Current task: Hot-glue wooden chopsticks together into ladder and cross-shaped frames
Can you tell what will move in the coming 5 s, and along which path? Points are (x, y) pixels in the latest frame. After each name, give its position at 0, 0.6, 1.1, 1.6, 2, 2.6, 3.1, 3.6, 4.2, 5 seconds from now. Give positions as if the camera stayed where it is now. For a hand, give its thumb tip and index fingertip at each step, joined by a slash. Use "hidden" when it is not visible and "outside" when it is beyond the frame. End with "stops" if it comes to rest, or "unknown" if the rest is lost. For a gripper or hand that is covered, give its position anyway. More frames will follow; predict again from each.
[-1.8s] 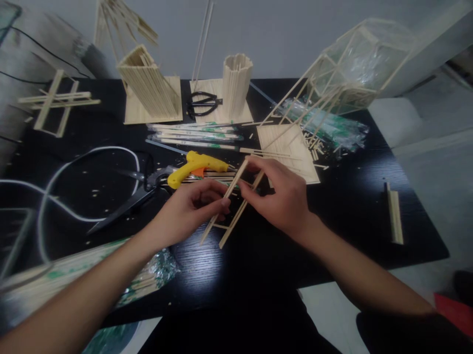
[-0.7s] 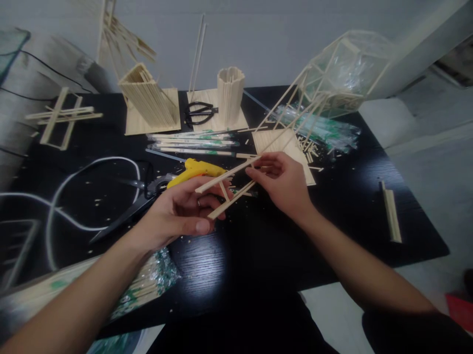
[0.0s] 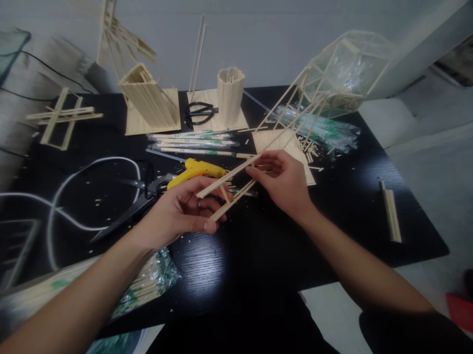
chopstick ladder frame: (233, 187) (233, 189) (234, 189) (234, 190) (234, 189) (231, 193) (228, 211) (225, 203) stops
left hand: (219, 231)/(225, 192) (214, 244)/(226, 195) (204, 211)/(226, 195) (202, 209)/(226, 194) (202, 206)/(227, 194) (223, 202)/(231, 200) (225, 202)/(225, 201) (221, 194)/(222, 197) (225, 199)/(224, 197) (227, 206)/(223, 207)
right hand: (245, 169)/(258, 158) (246, 167)/(262, 153) (246, 166)/(263, 152) (247, 166)/(263, 152) (245, 167)/(262, 153) (252, 161)/(253, 160) (234, 190)/(234, 176) (226, 205)/(228, 197) stops

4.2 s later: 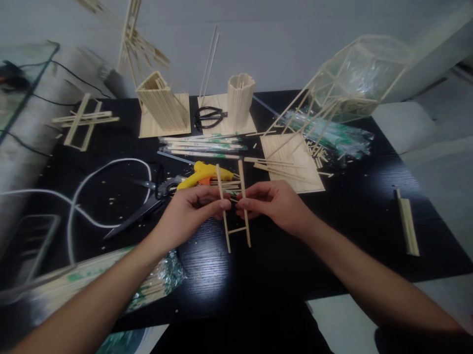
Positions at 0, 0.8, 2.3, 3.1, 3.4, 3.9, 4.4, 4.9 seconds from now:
chopstick ladder frame: (234, 206) (234, 209) (253, 235) (250, 208) (261, 198) (263, 225) (273, 227) (306, 230)
yellow hot glue gun: (203, 173) (203, 173) (138, 125) (164, 145) (168, 147) (173, 148) stops
left hand: (233, 202)/(232, 201) (235, 210)/(231, 210) (159, 153)/(144, 150) (186, 165)/(174, 171) (185, 167)/(180, 170) (182, 167)/(177, 170) (186, 171)/(177, 173) (188, 171)/(173, 175)
right hand: (236, 208)/(237, 200) (237, 206)/(236, 200) (254, 213)/(249, 211) (245, 198)/(248, 199) (253, 185)/(255, 189) (259, 209)/(260, 212) (269, 211)/(272, 214) (300, 216)/(300, 219)

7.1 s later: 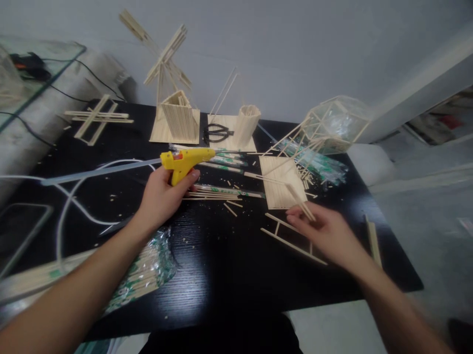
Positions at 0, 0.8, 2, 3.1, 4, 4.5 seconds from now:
chopstick ladder frame: (294, 239) (289, 195) (290, 190) stops
yellow hot glue gun: (185, 160) (187, 163) (190, 168) (201, 189) (190, 177) (190, 181)
joined pair of wooden chopsticks: (302, 204) hidden (245, 220) (237, 233) (248, 226) (246, 220)
left hand: (202, 172)/(194, 175) (202, 173)/(194, 177) (203, 176)/(203, 187) (220, 199)/(212, 198) (213, 183)/(206, 183) (213, 188)/(203, 190)
right hand: (287, 218)/(287, 218) (288, 189)/(292, 194) (239, 210)/(241, 213) (229, 236)/(234, 230) (246, 228)/(239, 222) (245, 216)/(238, 218)

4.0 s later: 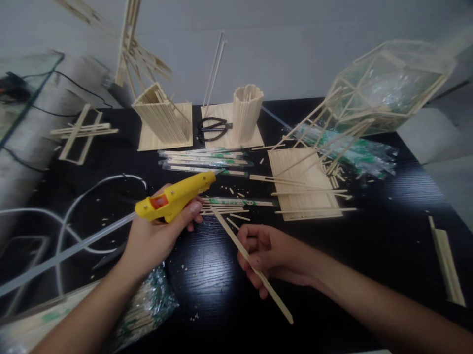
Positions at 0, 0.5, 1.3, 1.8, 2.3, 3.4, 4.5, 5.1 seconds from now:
yellow hot glue gun: (174, 199) (178, 201) (189, 207) (195, 216) (196, 215) (198, 216) (181, 186) (188, 189)
joined pair of wooden chopsticks: (253, 265) (250, 259) (282, 163) (276, 173) (273, 177) (272, 177) (276, 180) (272, 197)
left hand: (204, 203)/(198, 200) (206, 208)/(198, 207) (198, 214)/(199, 221) (205, 223)/(198, 230) (206, 223)/(200, 227) (209, 224)/(200, 228) (194, 195)/(178, 210) (185, 195)/(168, 193)
right hand: (250, 268)/(243, 249) (248, 249)/(240, 248) (265, 181)/(267, 161) (257, 178)/(259, 182) (255, 182)/(253, 188) (257, 183)/(255, 193) (266, 184)/(262, 179) (269, 193)/(258, 154)

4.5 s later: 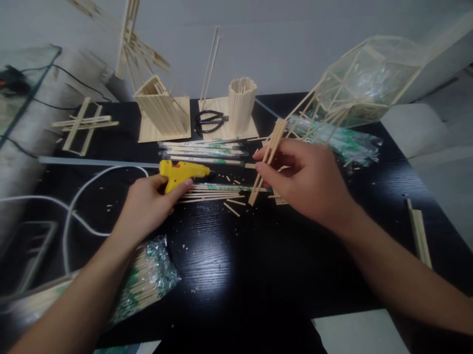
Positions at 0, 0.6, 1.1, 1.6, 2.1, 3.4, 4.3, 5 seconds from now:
joined pair of wooden chopsticks: (267, 161) (263, 177) (266, 181) (273, 179) (270, 177) (265, 188) (252, 181) (253, 180)
short wooden stick piece: (236, 202) (236, 202) (239, 204) (236, 189) (247, 195) (248, 199) hidden hidden
left hand: (193, 180)/(179, 196) (185, 181)/(169, 179) (234, 202)/(235, 202) (233, 196)/(234, 201) (242, 202)/(245, 197) (242, 205)/(247, 202) (237, 198)/(244, 196) (237, 198)/(247, 196)
right hand: (258, 166)/(254, 162) (261, 174)/(251, 138) (265, 168)/(252, 151) (274, 165)/(260, 156) (272, 164)/(259, 159) (262, 183)/(251, 175) (249, 176)/(249, 176) (248, 175)/(251, 177)

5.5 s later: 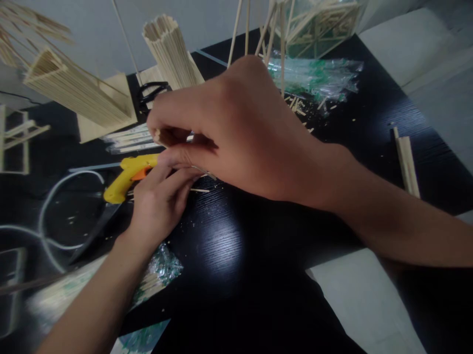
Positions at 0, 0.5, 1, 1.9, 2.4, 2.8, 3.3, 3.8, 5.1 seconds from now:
joined pair of wooden chopsticks: (181, 153) (183, 155) (185, 155) (185, 153) (186, 164) (136, 152) (107, 174) (117, 177) (137, 167)
left hand: (192, 176)/(205, 174) (193, 179)/(207, 175) (194, 178)/(204, 175) (196, 180)/(203, 173) (205, 195)/(207, 182) (178, 180)/(176, 169) (158, 180)/(144, 168) (166, 176)/(155, 166) (162, 169)/(160, 159)
right hand: (164, 142)/(179, 149) (162, 145)/(175, 147) (158, 149)/(173, 151) (157, 147)/(168, 147) (145, 156)/(154, 145) (125, 136)/(148, 121) (185, 178)/(184, 184) (185, 175)/(188, 183) (184, 177)/(184, 171)

